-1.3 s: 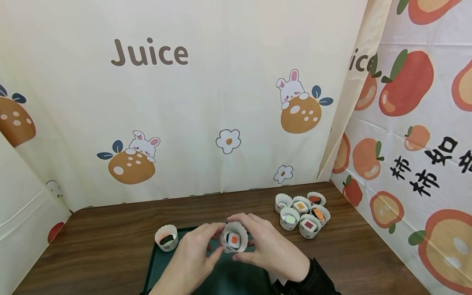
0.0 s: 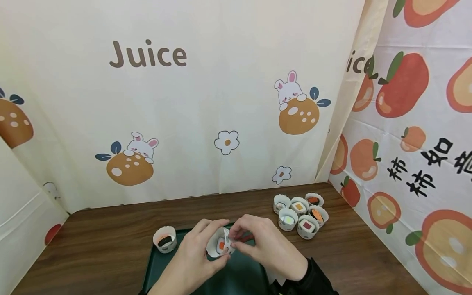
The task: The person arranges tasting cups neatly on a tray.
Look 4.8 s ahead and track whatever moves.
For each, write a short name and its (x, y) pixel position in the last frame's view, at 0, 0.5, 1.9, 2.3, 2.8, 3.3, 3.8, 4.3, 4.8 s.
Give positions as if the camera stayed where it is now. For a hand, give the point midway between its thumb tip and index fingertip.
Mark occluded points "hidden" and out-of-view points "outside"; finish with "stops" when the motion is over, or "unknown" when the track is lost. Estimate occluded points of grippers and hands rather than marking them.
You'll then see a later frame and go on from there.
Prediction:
white paper cup with orange-centered sushi: (219, 243) (220, 244) (199, 227) (197, 229) (196, 234) (195, 235) (196, 233) stops
left hand: (231, 242) (232, 244) (204, 231) (201, 229) (198, 234) (198, 235) (198, 235) (204, 230) (209, 227)
right hand: (229, 245) (230, 246) (234, 242) (235, 243) (236, 245) (237, 246) (238, 242) (238, 242) (241, 240)

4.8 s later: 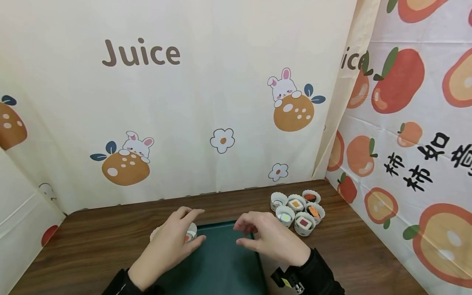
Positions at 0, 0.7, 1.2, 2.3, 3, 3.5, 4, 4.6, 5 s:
white paper cup with pink-centered round sushi: (279, 201) (279, 201) (279, 201) (279, 201) (266, 200) (265, 198) (261, 203) (257, 211) (254, 218)
left hand: (204, 227) (202, 249) stops
right hand: (235, 241) (239, 234) (251, 216) (268, 200) (267, 202) (265, 199) (261, 203) (256, 214) (252, 219)

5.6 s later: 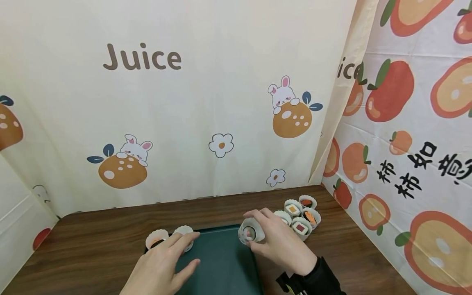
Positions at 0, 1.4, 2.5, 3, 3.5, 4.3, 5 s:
white paper cup with pink-centered round sushi: (251, 232) (244, 242) (236, 243) (230, 242) (226, 241) (222, 244) (222, 247)
left hand: (199, 254) (224, 245) (228, 247) (226, 247) (228, 245) (230, 245) (232, 248)
right hand: (246, 232) (240, 243) (231, 244) (233, 243) (232, 239) (232, 248) (232, 252)

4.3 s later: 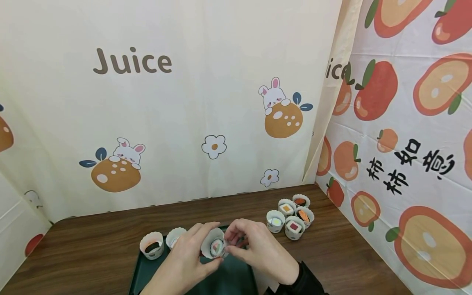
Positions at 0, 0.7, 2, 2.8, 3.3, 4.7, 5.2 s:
white paper cup with pink-centered round sushi: (214, 244) (214, 247) (209, 227) (208, 234) (207, 235) (202, 236) (202, 236)
left hand: (222, 245) (224, 247) (212, 227) (210, 236) (210, 236) (211, 229) (193, 229)
right hand: (224, 247) (224, 252) (235, 238) (236, 240) (236, 241) (236, 240) (239, 238)

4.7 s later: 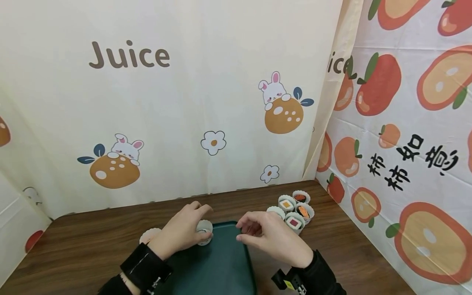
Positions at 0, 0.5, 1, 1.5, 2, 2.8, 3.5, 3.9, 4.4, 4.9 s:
white paper cup with green-centered sushi: (276, 213) (276, 213) (276, 213) (276, 213) (276, 213) (270, 218) (266, 220) (264, 221) (264, 220) (265, 216)
left hand: (210, 226) (193, 226) (171, 247) (171, 252) (171, 254) (171, 254) (172, 254) (171, 253) (171, 253) (176, 257)
right hand: (236, 237) (238, 235) (240, 233) (247, 224) (263, 211) (270, 215) (265, 217) stops

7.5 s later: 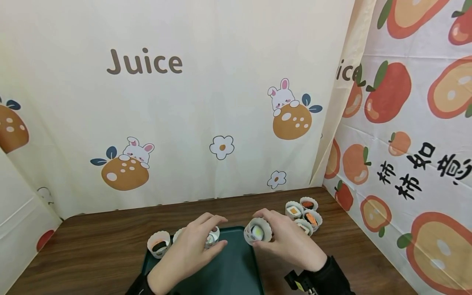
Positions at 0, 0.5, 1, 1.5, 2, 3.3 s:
white paper cup with green-centered sushi: (257, 233) (252, 235) (249, 236) (248, 235) (244, 235) (235, 237)
left hand: (227, 235) (237, 237) (239, 239) stops
right hand: (253, 233) (247, 236) stops

